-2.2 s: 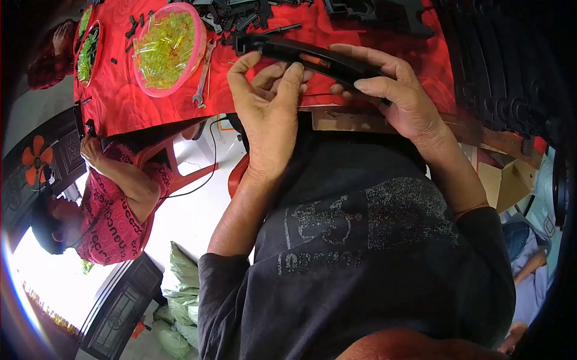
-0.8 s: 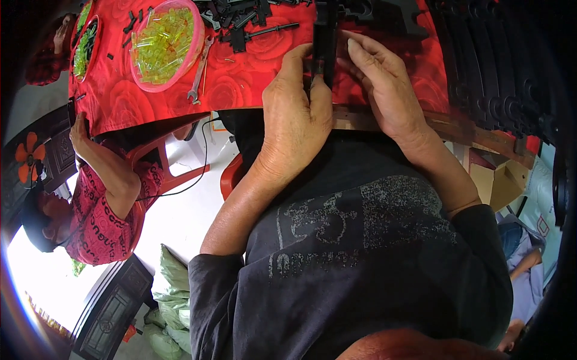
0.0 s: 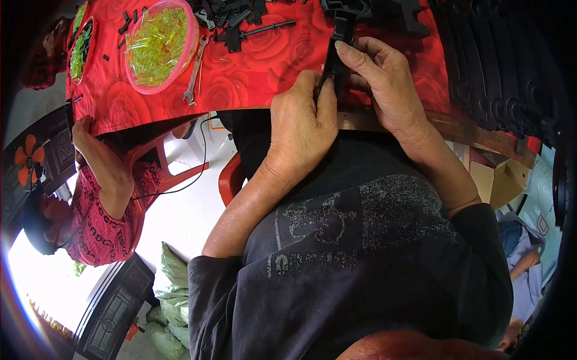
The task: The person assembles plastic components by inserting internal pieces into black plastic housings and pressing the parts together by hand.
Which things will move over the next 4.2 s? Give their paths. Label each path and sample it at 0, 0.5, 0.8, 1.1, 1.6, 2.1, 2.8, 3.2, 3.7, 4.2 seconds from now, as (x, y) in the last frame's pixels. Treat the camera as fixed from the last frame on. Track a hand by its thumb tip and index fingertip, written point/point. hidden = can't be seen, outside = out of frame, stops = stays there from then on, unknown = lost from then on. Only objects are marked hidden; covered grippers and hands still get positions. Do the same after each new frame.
left hand: (327, 83)/(321, 82) (331, 104)/(317, 78) (337, 121)/(328, 81) (333, 121)/(328, 81) (329, 124)/(329, 84) (328, 125)/(328, 93) (327, 125)/(329, 94) (330, 118)/(330, 79) (328, 115)/(331, 77) (234, 23)/(230, 16)
right hand: (335, 47)/(334, 53) (336, 48)/(337, 55) (333, 51)/(338, 60) (332, 52)/(343, 64) (336, 53)/(344, 64) (333, 54)/(341, 64) (333, 55)/(342, 65) (335, 51)/(342, 61) (348, 45)/(340, 49) (344, 44)/(340, 46)

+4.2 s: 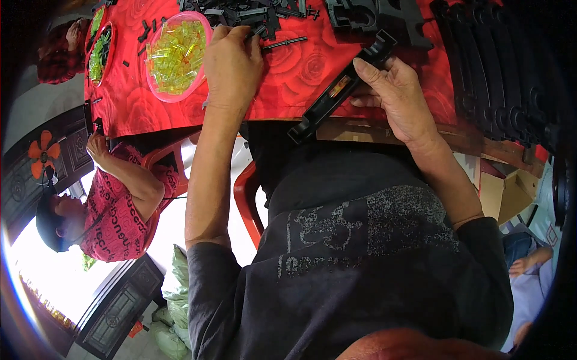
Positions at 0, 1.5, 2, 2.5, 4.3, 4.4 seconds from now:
long curved black plastic housing: (340, 86) (343, 86) (340, 88) (352, 88) (340, 91) (340, 90)
small black plastic cover piece: (257, 31) (311, 99) (314, 96) (317, 94) (312, 78) (312, 77)
left hand: (253, 36)/(249, 30) (301, 106)/(302, 102) (300, 115)/(297, 113) (301, 104)/(301, 100) (301, 79)/(302, 80) (302, 79)/(303, 80)
right hand: (357, 61)/(353, 62) (362, 63)/(355, 59) (380, 60)/(358, 66) (394, 78)/(375, 74) (359, 89)/(341, 77) (359, 88)/(341, 77)

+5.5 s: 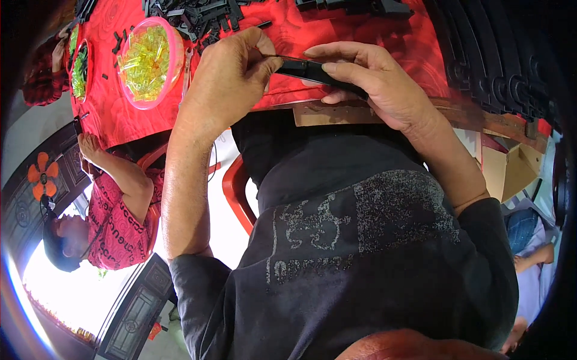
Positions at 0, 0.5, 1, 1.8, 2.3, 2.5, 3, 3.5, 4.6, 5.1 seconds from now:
long curved black plastic housing: (309, 71) (309, 71) (308, 71) (307, 70) (309, 70) (310, 72) (307, 71) (306, 74) (306, 73) (291, 64)
small black plastic cover piece: (288, 65) (288, 66) (290, 66) (292, 65) (294, 66) (296, 66) (299, 65) (301, 67) (304, 66) (292, 62)
left hand: (269, 61)/(266, 63) (274, 61)/(269, 66) (277, 61)/(267, 64) (278, 68)/(272, 70) (278, 64)/(269, 65) (282, 65)/(273, 65) (286, 64)/(277, 65) (285, 65)/(272, 59) (287, 66)/(269, 51) (265, 62)/(238, 63)
right hand: (324, 67)/(306, 58) (323, 66)/(304, 57) (320, 65)/(302, 56) (320, 63)/(302, 56) (315, 76)/(301, 62) (318, 78)/(303, 64) (317, 72)/(305, 65) (317, 72)/(307, 66) (313, 72)/(307, 64) (314, 68)/(308, 61)

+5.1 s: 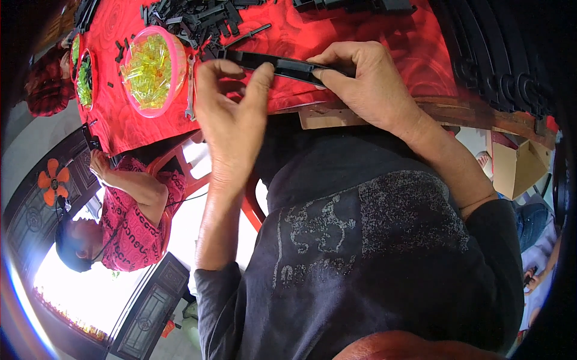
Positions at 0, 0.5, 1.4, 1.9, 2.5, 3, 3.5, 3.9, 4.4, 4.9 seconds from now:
long curved black plastic housing: (293, 69) (287, 54) (281, 44) (310, 82) (314, 75) (317, 73) (319, 71) (321, 67) (334, 76) (354, 87)
small black plastic cover piece: (294, 67) (286, 51) (276, 40) hidden hidden hidden hidden hidden hidden hidden
left hand: (266, 70)/(238, 72) (296, 62)/(265, 50) (289, 52)/(270, 32) (310, 92)/(287, 54) (340, 133)/(311, 81) (342, 136)/(316, 82) (342, 133)/(321, 80) (347, 131)/(324, 73) (354, 139)/(339, 86) (368, 151)/(363, 109)
right hand: (317, 73)/(311, 64) (314, 63)/(305, 53) (304, 66)/(298, 56) (308, 53)/(296, 41) (314, 55)/(303, 39) (316, 54)/(305, 39) (318, 53)/(307, 39) (323, 51)/(312, 38) (333, 63)/(323, 46) (354, 68)/(342, 48)

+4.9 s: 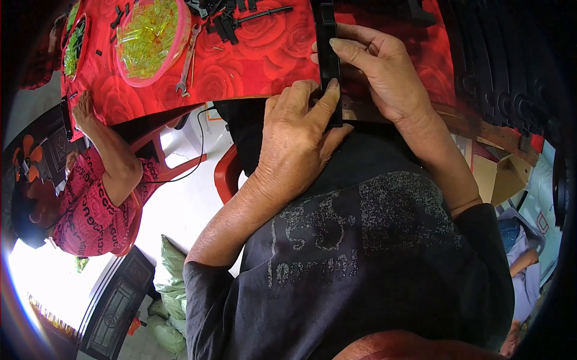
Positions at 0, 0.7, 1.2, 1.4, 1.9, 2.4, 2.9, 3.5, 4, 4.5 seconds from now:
long curved black plastic housing: (329, 63) (321, 61) (322, 59) (321, 58) (316, 57) (315, 50) (310, 48) (307, 47) stops
left hand: (339, 131)/(337, 84) (331, 124)/(329, 86) (328, 76)/(308, 55) (323, 77)/(310, 66) (318, 79)/(311, 68) (317, 62)/(307, 64) (313, 58)/(304, 64) (310, 54)/(303, 59) stops
right hand: (332, 43)/(322, 29) (323, 37)/(313, 25) (328, 35)/(319, 26) (325, 36)/(316, 27) (320, 36)/(311, 28) (320, 33)/(311, 28) (314, 32)/(306, 27) (309, 31)/(302, 22) (307, 35)/(300, 25) (311, 36)/(302, 27)

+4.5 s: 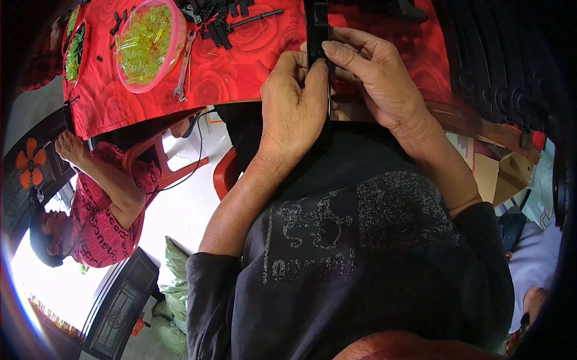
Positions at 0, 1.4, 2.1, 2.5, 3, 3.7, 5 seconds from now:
long curved black plastic housing: (318, 56) (322, 60) (325, 65) (325, 67) (325, 69) (328, 69) (330, 64)
left hand: (322, 62)/(317, 73) (325, 68)/(317, 69) (324, 83)/(317, 72) (325, 93)/(321, 77) (324, 101)/(322, 80) (328, 96)/(324, 89) (331, 92)/(325, 83)
right hand: (325, 48)/(314, 36) (329, 48)/(319, 33) (333, 44)/(321, 34) (336, 39)/(320, 33) (338, 38)/(321, 33) (340, 37)/(323, 30) (339, 33)/(319, 30)

